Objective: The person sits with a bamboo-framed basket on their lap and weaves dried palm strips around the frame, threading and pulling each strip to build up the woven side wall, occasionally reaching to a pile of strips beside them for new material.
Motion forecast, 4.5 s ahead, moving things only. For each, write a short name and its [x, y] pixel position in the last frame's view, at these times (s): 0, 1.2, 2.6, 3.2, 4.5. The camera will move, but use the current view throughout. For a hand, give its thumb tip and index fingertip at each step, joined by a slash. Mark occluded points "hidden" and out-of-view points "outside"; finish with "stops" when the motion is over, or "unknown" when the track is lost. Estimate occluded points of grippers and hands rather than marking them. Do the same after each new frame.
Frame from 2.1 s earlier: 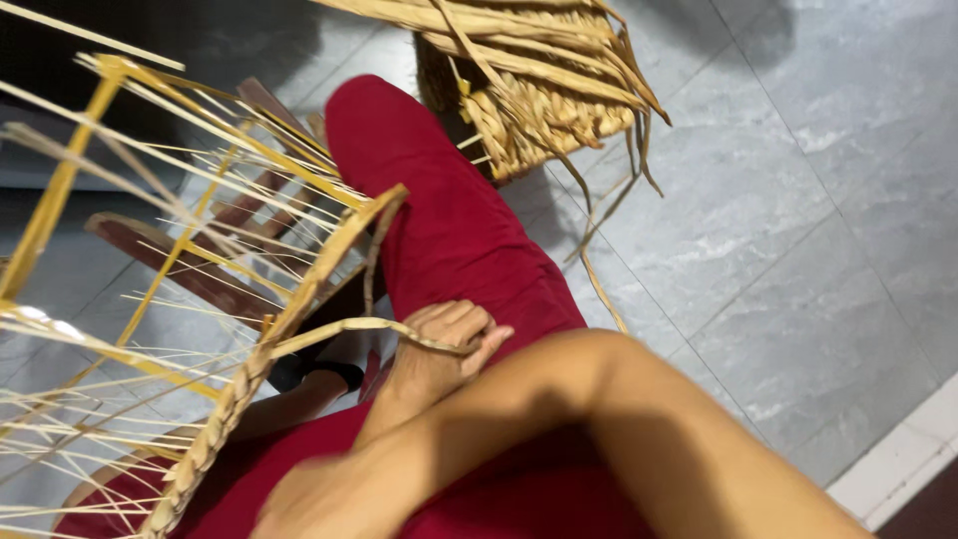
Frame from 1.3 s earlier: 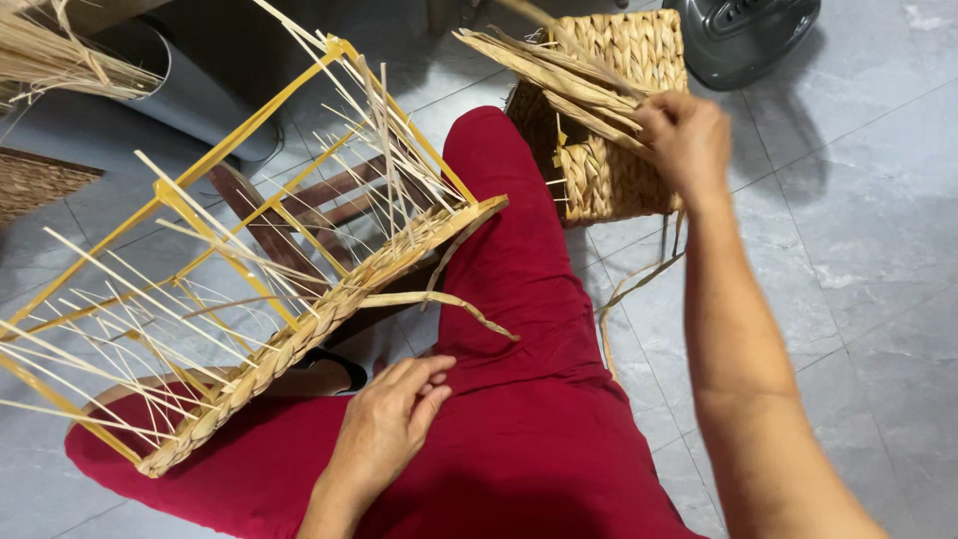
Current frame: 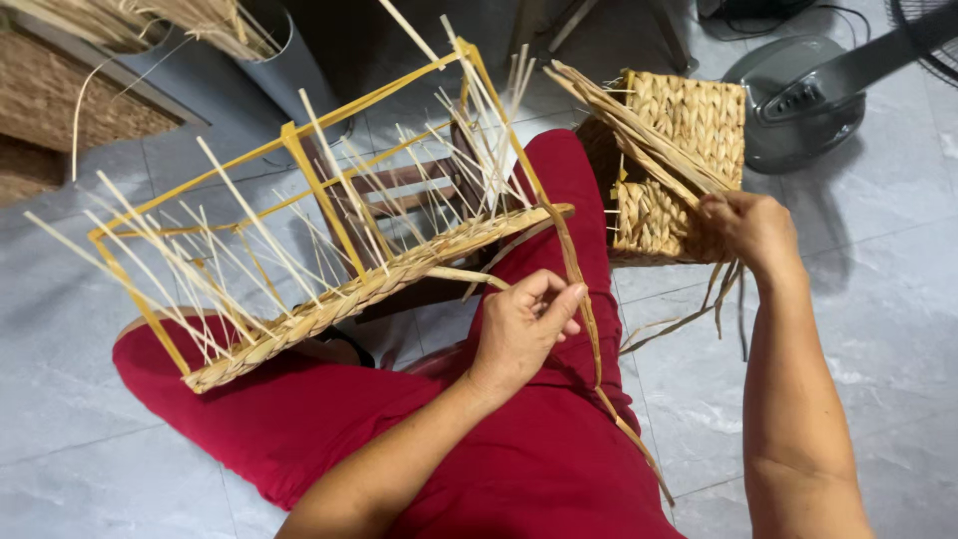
partly woven basket with yellow frame: [337, 232] [358, 226] stops
long dried palm strip: [585, 307] [485, 248] [495, 241] [495, 187] [497, 297]
left hand: [579, 292]/[575, 305] [433, 268]/[421, 245] [433, 252]/[415, 246] [444, 247]/[437, 239] [464, 254]/[449, 237]
right hand: [705, 196]/[714, 182] [493, 263]/[491, 249] [479, 289]/[485, 269] [476, 257]/[468, 242] [503, 239]/[514, 227]

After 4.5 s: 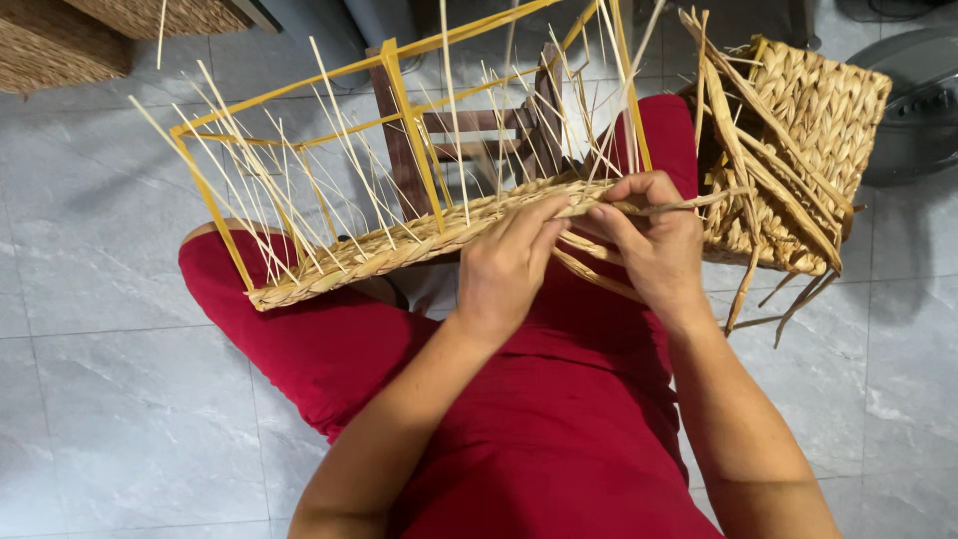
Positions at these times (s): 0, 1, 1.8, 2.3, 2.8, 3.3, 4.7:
long dried palm strip: [591, 273] [593, 242] [603, 211] [685, 147] [710, 113] [638, 240] [651, 230]
left hand: [563, 220]/[551, 198] [560, 204]/[554, 198] [570, 213]/[571, 209] [568, 204]/[564, 193] [563, 196]/[562, 191] [590, 204]/[597, 187] [606, 202]/[594, 198]
right hand: [597, 209]/[613, 197] [628, 256]/[639, 226] [627, 199]/[635, 194] [606, 203]/[596, 174] [657, 170]/[642, 177] [645, 204]/[658, 175] [690, 198]/[661, 175]

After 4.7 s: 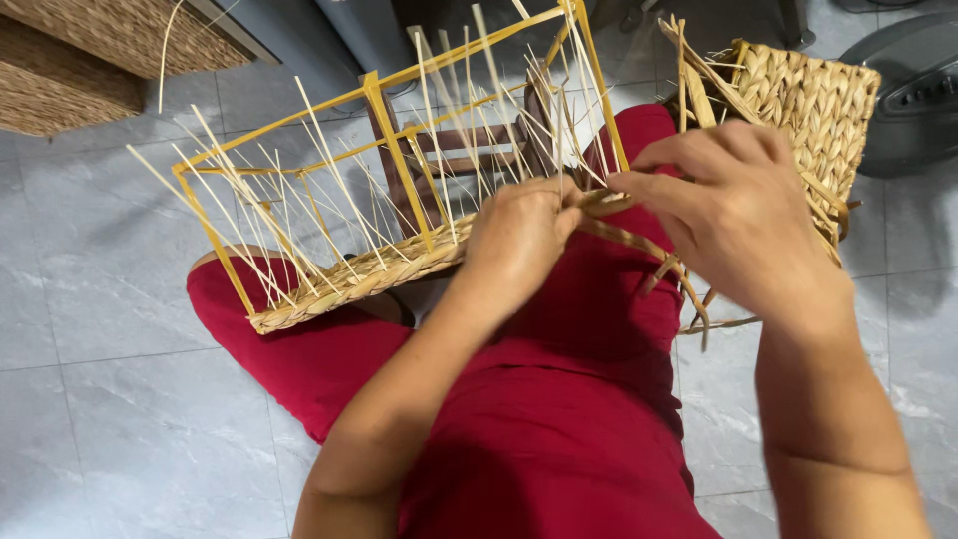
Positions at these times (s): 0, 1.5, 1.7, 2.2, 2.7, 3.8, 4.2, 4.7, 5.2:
long dried palm strip: [629, 240] [638, 238] [640, 238] [615, 245] [680, 132] [656, 260] [661, 257] [640, 230] [666, 179]
left hand: [583, 215]/[572, 212] [584, 200]/[592, 195] [581, 216]/[564, 194] [592, 190]/[586, 183] [608, 192]/[589, 191] [619, 193]/[622, 183] [601, 187]/[582, 178] [621, 174]/[606, 169] [639, 179]/[620, 178]
right hand: [656, 210]/[625, 189] [633, 202]/[661, 190] [630, 199]/[652, 188] [633, 260]/[640, 241] [666, 190]/[666, 178] [668, 187]/[680, 163] [653, 186]/[667, 180] [645, 246]/[646, 221] [694, 160]/[701, 153]

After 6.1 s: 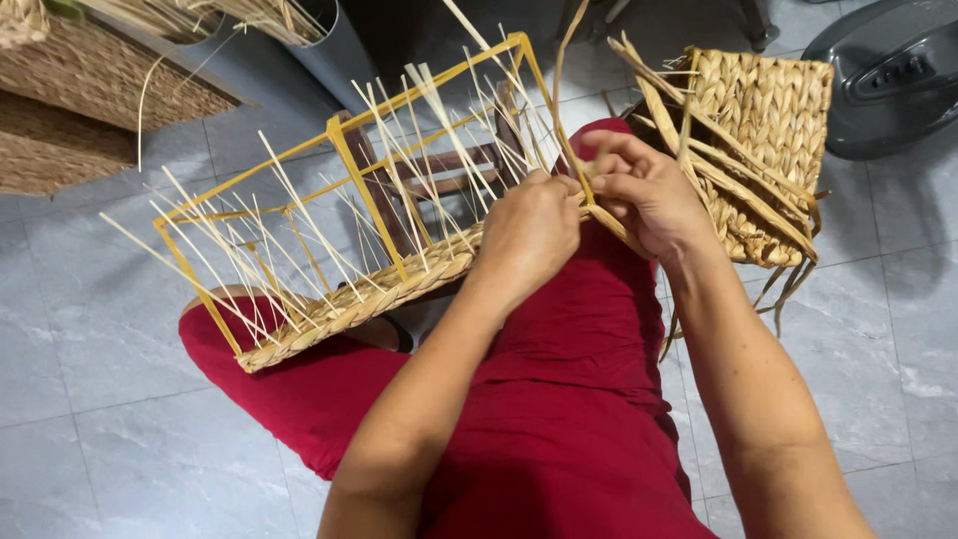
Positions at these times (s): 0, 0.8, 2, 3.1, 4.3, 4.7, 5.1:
partly woven basket with yellow frame: [377, 219] [373, 218] [362, 224] [354, 229] [352, 228] [345, 229] [333, 236]
left hand: [570, 191]/[567, 183] [505, 267]/[509, 252] [434, 248]/[422, 247] [488, 249]/[478, 224] [498, 286]/[505, 257] [416, 297]/[417, 273] [373, 292]/[358, 293]
right hand: [587, 179]/[580, 137] [669, 166]/[664, 155] [463, 233]/[466, 220] [529, 207]/[529, 177] [565, 197]/[562, 182] [472, 266]/[453, 253] [416, 298]/[398, 291]

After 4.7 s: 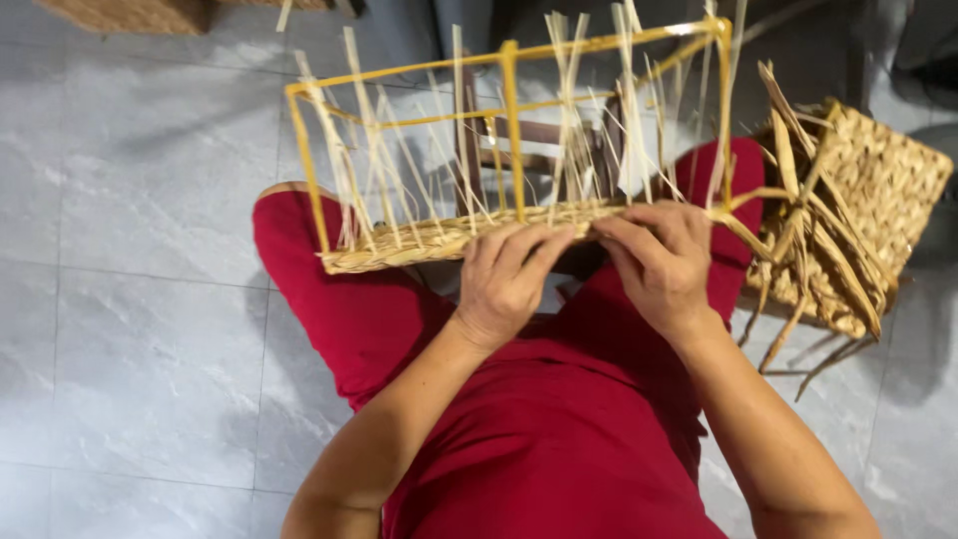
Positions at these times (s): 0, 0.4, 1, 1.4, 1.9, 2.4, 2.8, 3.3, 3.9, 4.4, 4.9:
partly woven basket with yellow frame: [512, 157] [506, 159] [492, 161] [510, 161] [515, 157] [515, 159] [495, 102] [679, 163] [591, 259] [603, 252] [594, 252]
long dried palm strip: [745, 235] [745, 235] [745, 235] [738, 230] [743, 233] [754, 171] [768, 95] [576, 389] [493, 387] [478, 384] [479, 381]
left hand: [544, 249]/[564, 225] [504, 231]/[488, 227] [426, 260]/[422, 231] [554, 303]/[572, 287] [723, 210]/[740, 188] [745, 199]/[738, 177] [731, 63]/[722, 44] [420, 365]/[422, 326] [425, 383]/[417, 374] [407, 376]/[417, 356] [434, 378]/[457, 348]
right hand: [605, 237]/[602, 217] [553, 250]/[546, 236] [493, 261]/[478, 242] [758, 221]/[749, 209] [771, 242]/[765, 225] [763, 192]/[770, 172] [759, 213]/[765, 172] [892, 348]/[832, 242] [737, 369]/[737, 358] [454, 347]/[443, 323] [525, 418]/[534, 383]

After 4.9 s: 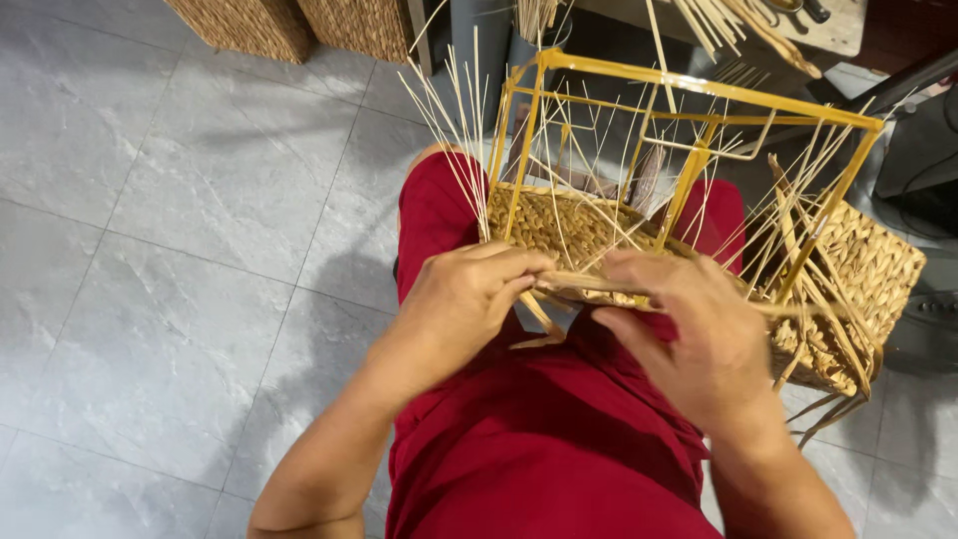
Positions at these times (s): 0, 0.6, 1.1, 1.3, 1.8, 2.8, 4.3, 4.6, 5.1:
long dried palm strip: [543, 319] [539, 313] [618, 282] [652, 269] [687, 324] [597, 346] [636, 359] [623, 344] [623, 344]
wide dried palm strip: hidden hidden hidden hidden hidden hidden [812, 276] [837, 309] [718, 369]
left hand: [528, 283]/[553, 258] [531, 265]/[536, 257] [554, 302]/[560, 286] [548, 285]/[541, 276] [542, 301]/[546, 289] [547, 291]/[548, 278] [549, 298]/[537, 241] [558, 333]/[557, 318] [757, 415]/[757, 397]
right hand: [600, 317]/[616, 282] [545, 348]/[576, 305] [597, 306]/[593, 291] [659, 339]/[674, 305] [567, 304]/[572, 278] [659, 336]/[655, 331] [805, 296]/[827, 290] [832, 341]/[835, 332] [726, 452]/[732, 433]

